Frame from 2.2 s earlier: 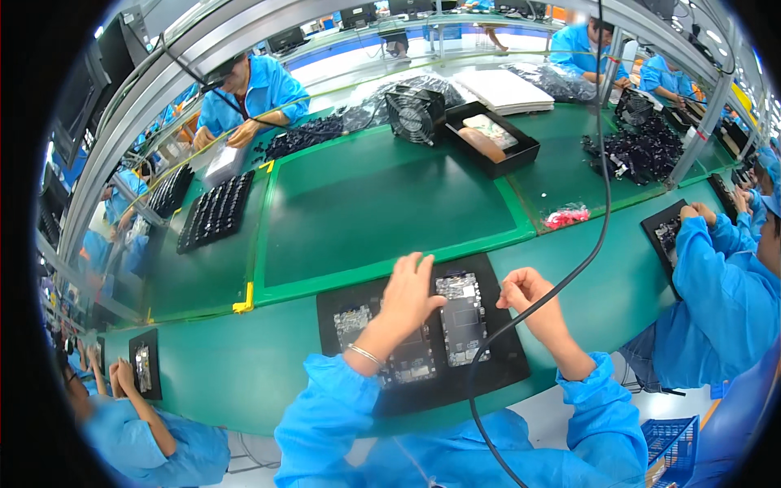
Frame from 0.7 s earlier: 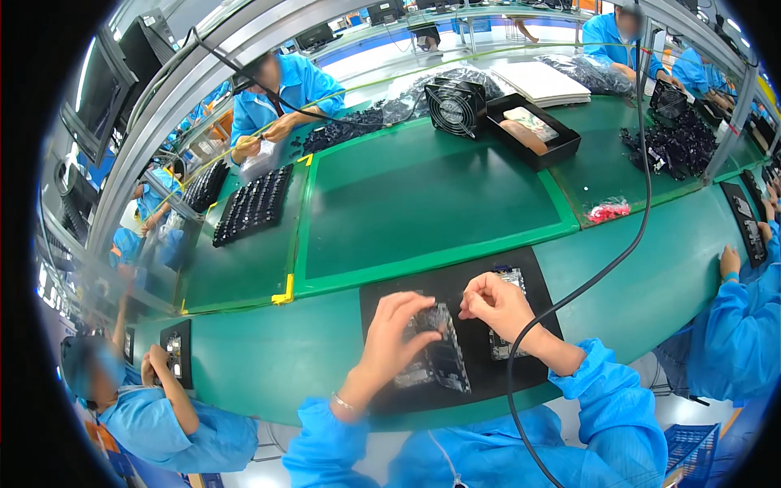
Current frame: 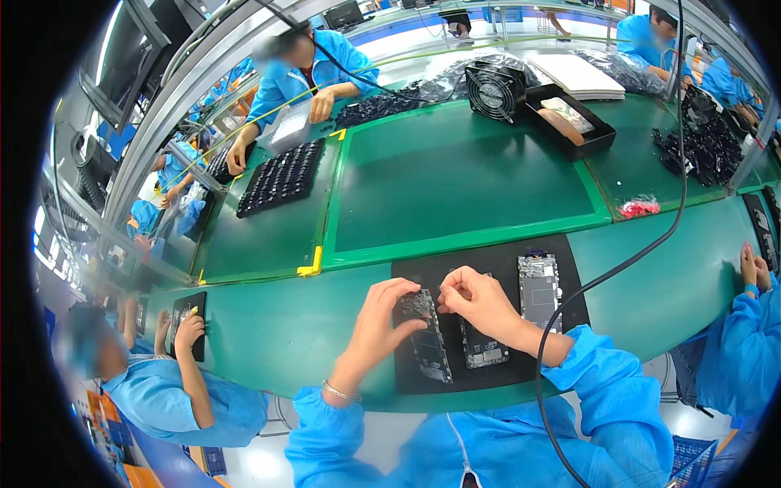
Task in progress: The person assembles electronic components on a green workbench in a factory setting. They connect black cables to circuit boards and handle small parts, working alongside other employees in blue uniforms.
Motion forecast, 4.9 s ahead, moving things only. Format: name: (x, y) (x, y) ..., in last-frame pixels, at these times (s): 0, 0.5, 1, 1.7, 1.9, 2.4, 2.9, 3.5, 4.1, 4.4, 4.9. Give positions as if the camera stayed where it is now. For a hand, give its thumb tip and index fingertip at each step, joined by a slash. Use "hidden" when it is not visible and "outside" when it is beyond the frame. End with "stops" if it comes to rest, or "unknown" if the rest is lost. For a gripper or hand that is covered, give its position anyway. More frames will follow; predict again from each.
black foam tray: (491, 315) (491, 315) (491, 315) (494, 311) (480, 320) (622, 288) (711, 209) stops
phone frame with circuit board: (426, 335) (425, 337) (425, 342) (439, 325) (439, 325) (439, 325) (439, 325) hidden hidden hidden hidden
left hand: (421, 326)/(416, 289) (423, 327)/(416, 290) (423, 333)/(417, 296) (418, 327)/(391, 293) (422, 348)/(395, 316) (583, 277)/(579, 274) (444, 241)/(479, 231) (428, 238)/(460, 237) (451, 256)/(473, 257) stops
right hand: (445, 290)/(445, 291) (440, 292)/(438, 292) (441, 290)/(439, 292) (661, 206)/(663, 197) (647, 215)/(642, 206) (605, 240)/(600, 223) (474, 256)/(470, 265) (436, 239)/(434, 268) (443, 281)/(449, 307) (435, 289)/(433, 311) (436, 287)/(435, 313)

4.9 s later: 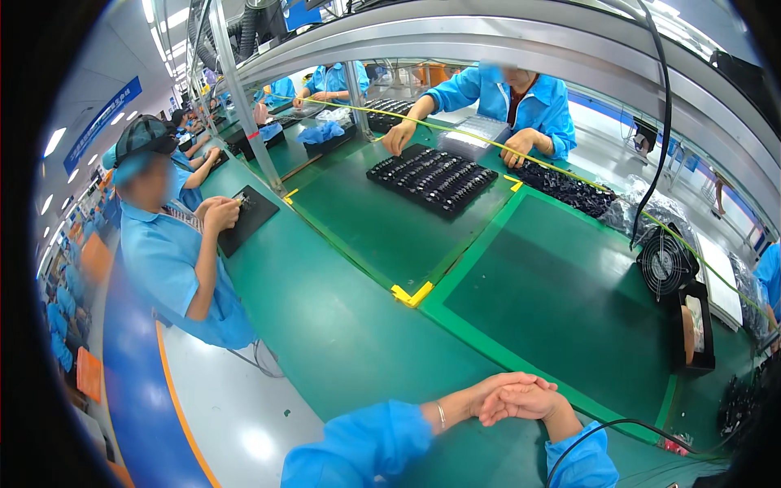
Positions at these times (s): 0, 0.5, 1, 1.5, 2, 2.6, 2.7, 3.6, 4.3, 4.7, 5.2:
left hand: (531, 378)/(543, 391) (533, 377)/(546, 390) (529, 376)/(544, 391) (528, 377)/(542, 392) (528, 376)/(544, 390) (529, 376)/(546, 389) (529, 376)/(546, 389) (528, 375)/(544, 387) (530, 374)/(547, 387) (500, 378)/(525, 385) (315, 349)/(308, 329)

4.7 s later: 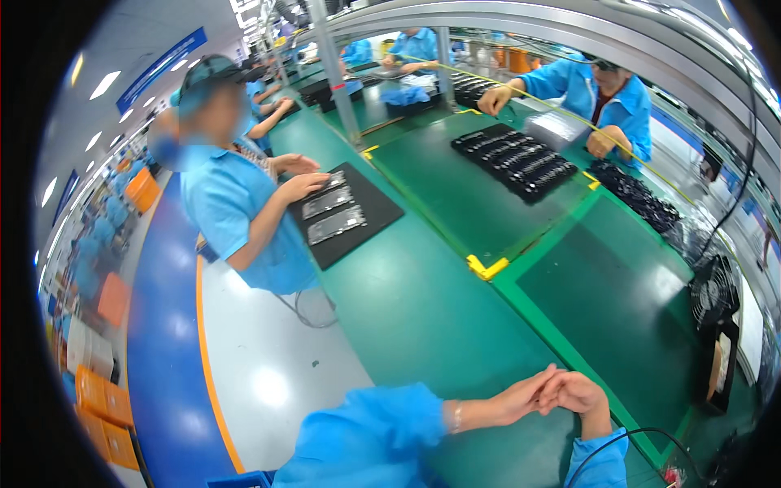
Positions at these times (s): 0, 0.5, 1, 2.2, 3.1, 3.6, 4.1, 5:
black foam tray: (343, 215) (343, 215) (382, 261) (520, 436) (534, 434) stops
phone frame with circuit board: (322, 185) (322, 185) (322, 185) (505, 433) (540, 413) (559, 450) (544, 459) (537, 396)
left hand: (548, 367)/(567, 379) (373, 305)/(370, 284) (353, 286)/(335, 268) (511, 390)/(535, 369) (537, 383)/(554, 354) (525, 413)/(550, 400) (520, 428)/(539, 428) (541, 380)/(567, 358)
right hand: (568, 384)/(542, 390) (498, 362)/(488, 352) (433, 277)/(430, 290) (585, 478)/(580, 487) (464, 476)/(467, 462) (554, 426)/(566, 410) (537, 439)/(548, 432) (580, 425)/(591, 413)

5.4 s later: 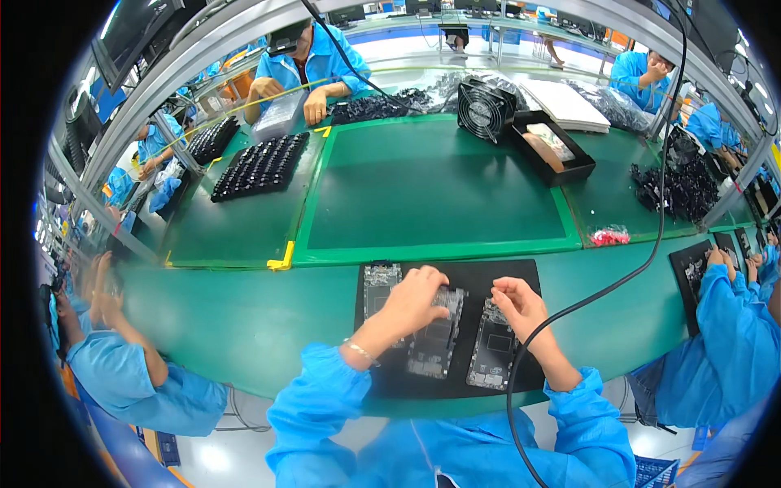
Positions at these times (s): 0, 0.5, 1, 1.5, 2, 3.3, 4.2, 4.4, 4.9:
phone frame with circuit board: (437, 331) (452, 328) (453, 338) (454, 333) (434, 309) stops
phone frame with circuit board: (494, 344) (494, 344) (494, 344) (494, 344) (496, 345) (514, 345) stops
left hand: (444, 314)/(444, 283) (445, 331)/(445, 307) (443, 346)/(448, 330) (448, 340)/(450, 324) (501, 324)/(503, 292) (490, 351)/(509, 339) (484, 352)/(505, 342) stops
right hand: (496, 294)/(497, 283) (472, 322)/(473, 308) (465, 338)/(472, 328) (466, 325)/(474, 315) (540, 307)/(541, 299) (522, 347)/(533, 342) stops

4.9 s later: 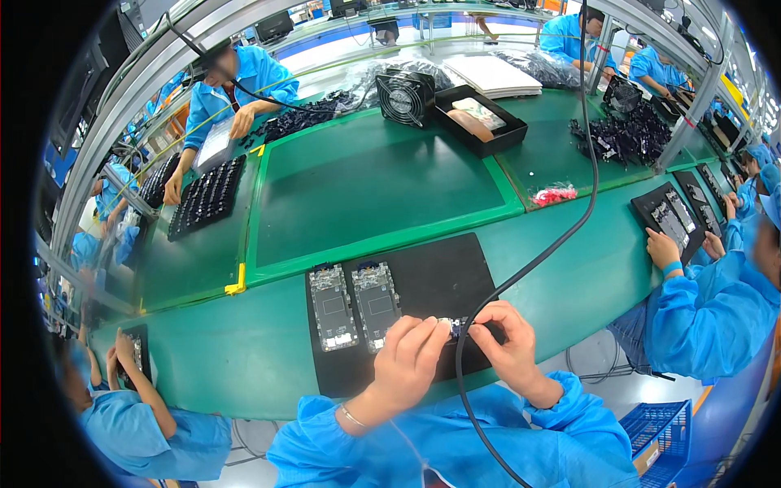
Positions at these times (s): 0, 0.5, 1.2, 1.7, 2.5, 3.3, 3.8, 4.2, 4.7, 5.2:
phone frame with circuit board: (333, 307) (333, 307) (333, 307) (333, 307) (333, 307) (333, 307) (338, 316) (327, 338) (326, 340) (342, 327)
phone frame with circuit board: (378, 305) (378, 305) (378, 305) (377, 319) (379, 326) (381, 324) stops
phone frame with circuit board: (454, 329) (448, 331) (455, 300) (447, 305) stops
left hand: (433, 335)/(444, 324) (426, 336)/(436, 324) (451, 289)/(442, 252) (380, 315)/(368, 271) (384, 324)/(374, 281) (386, 322)/(376, 278) (341, 299)/(332, 264) (325, 327)/(312, 296) (328, 330)/(311, 299) (342, 314)/(338, 278)
right hand: (468, 330)/(476, 320) (470, 334)/(470, 321) (498, 246)/(496, 247) (412, 279)/(412, 280) (397, 273)/(395, 277) (403, 274)/(402, 276) (395, 273)/(394, 275) (339, 291)/(340, 291) (337, 300)/(337, 299) (449, 244)/(447, 245)

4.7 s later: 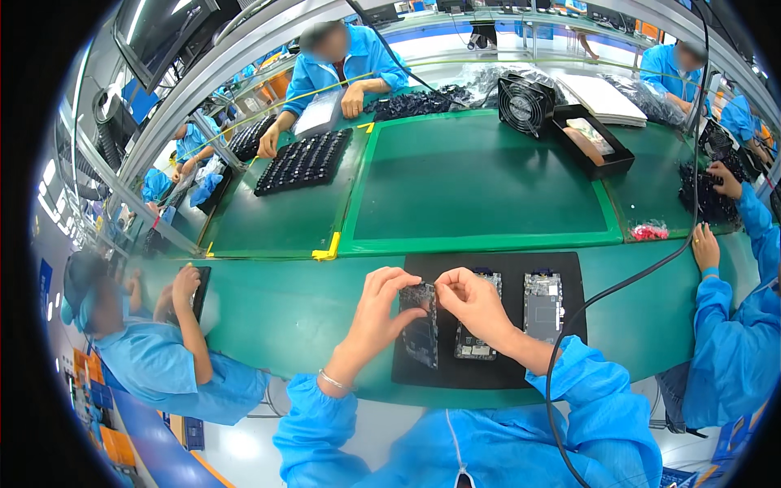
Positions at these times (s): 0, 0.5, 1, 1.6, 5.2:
black foam tray: (489, 321) (489, 321) (500, 316) (694, 285) hidden
left hand: (420, 315)/(415, 281) (432, 302)/(437, 266) (395, 345)/(381, 312) (601, 363)/(615, 346) (551, 330)/(558, 330)
right hand: (439, 288)/(438, 287) (552, 257)/(549, 258) (659, 248)/(657, 229) (636, 336)/(635, 323) (408, 308)/(389, 312)

